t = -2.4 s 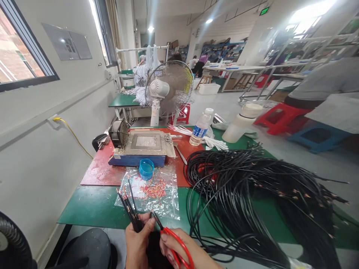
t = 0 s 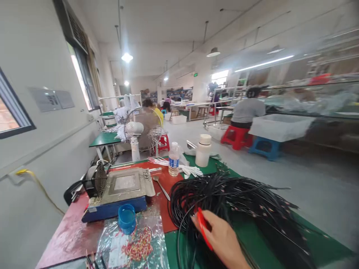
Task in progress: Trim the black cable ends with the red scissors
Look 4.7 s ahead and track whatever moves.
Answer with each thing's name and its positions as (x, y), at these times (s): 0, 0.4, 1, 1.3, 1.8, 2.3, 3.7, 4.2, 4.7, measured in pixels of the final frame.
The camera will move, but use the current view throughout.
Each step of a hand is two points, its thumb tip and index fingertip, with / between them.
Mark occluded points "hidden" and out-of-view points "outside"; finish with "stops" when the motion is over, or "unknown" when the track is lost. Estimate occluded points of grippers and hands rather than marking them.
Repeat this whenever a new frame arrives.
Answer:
red-handled scissors: (203, 227) outside outside outside outside outside outside outside outside
right hand: (195, 217)/(200, 228) outside outside outside outside outside outside outside outside

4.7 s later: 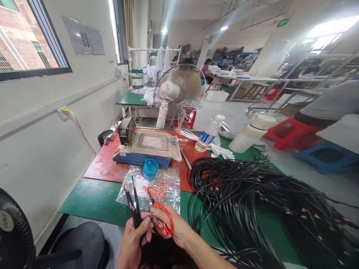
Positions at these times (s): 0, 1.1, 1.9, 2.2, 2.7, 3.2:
red-handled scissors: (160, 215) (161, 221) (158, 218) (160, 215) (162, 220) (160, 226)
left hand: (150, 216)/(153, 218) (150, 220)/(152, 224) (147, 218)/(150, 223) (146, 215)/(149, 217) (146, 214)/(145, 210) unknown
right hand: (151, 206)/(155, 222) (149, 212)/(153, 224) (149, 211)/(153, 223) (148, 216)/(155, 221) (151, 215)/(154, 218) (156, 220)/(154, 222)

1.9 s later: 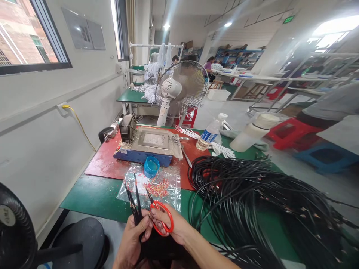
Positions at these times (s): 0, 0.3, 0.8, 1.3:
red-handled scissors: (159, 214) (161, 212) (163, 216) (161, 223)
left hand: (149, 214)/(151, 220) (148, 211)/(150, 214) (147, 211)/(146, 207) unknown
right hand: (150, 208)/(154, 220) (150, 213)/(156, 218) (152, 211)/(155, 214) (157, 217)/(156, 219)

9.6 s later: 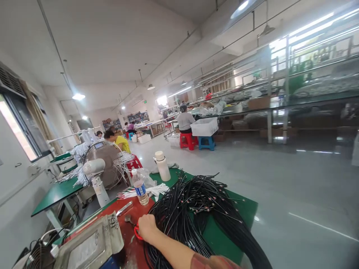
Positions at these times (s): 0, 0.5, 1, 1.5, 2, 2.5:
red-handled scissors: (137, 232) (140, 221) (119, 234) (103, 245) (114, 230) (99, 242)
metal spoon: (132, 223) (134, 219) (103, 237) (88, 261) (100, 239) (87, 254)
right hand: (140, 231)/(140, 229) (143, 219)/(143, 223) (108, 235)/(113, 244) (95, 256)/(100, 261) (108, 237)/(112, 242) (93, 251)/(97, 256)

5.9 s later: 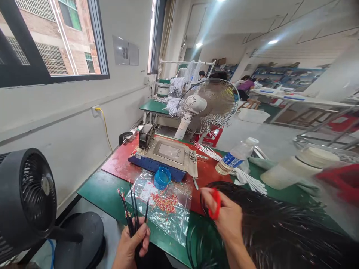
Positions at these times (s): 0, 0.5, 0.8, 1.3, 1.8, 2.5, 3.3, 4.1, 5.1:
red-handled scissors: (213, 203) (156, 210) (150, 211) (161, 211) (175, 211) (172, 230) (170, 212) (170, 217) (171, 222)
small bunch of black cables: (134, 223) (134, 217) (135, 214) (135, 209) (140, 208) (142, 205) (144, 208) (145, 209) (146, 211)
right hand: (201, 195)/(200, 192) (142, 218)/(143, 217) (134, 217)/(139, 220) (153, 207)/(153, 213) (166, 205)/(164, 213) (163, 226)/(175, 236) (161, 202)/(163, 218) (162, 206)/(160, 223) (160, 209)/(161, 225)

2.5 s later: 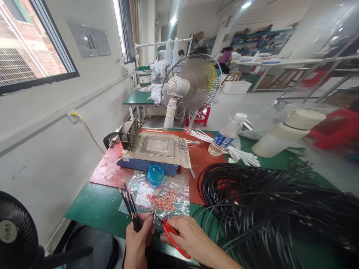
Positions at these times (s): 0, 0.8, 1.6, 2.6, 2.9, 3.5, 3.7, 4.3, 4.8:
red-handled scissors: (172, 235) (166, 218) (166, 225) (168, 229) (167, 231) (165, 233) (165, 233) (166, 230) (157, 247)
small bunch of black cables: (135, 217) (138, 220) (138, 221) (140, 223) (140, 225) (138, 224) (138, 224) (138, 225) (135, 227)
left hand: (152, 213)/(151, 218) (154, 220)/(156, 218) (152, 220)/(156, 232) (155, 226)/(158, 231) (154, 228)/(157, 232) (151, 226)/(155, 230) (150, 226)/(154, 230) (151, 226)/(155, 228) (148, 225)/(151, 221)
right hand: (162, 234)/(176, 242) (154, 211)/(160, 226) (155, 215)/(157, 234) (154, 218)/(159, 235) (156, 224)/(160, 234) (154, 224)/(153, 234) (154, 224)/(151, 231) (154, 221)/(156, 235) (157, 244)/(146, 236)

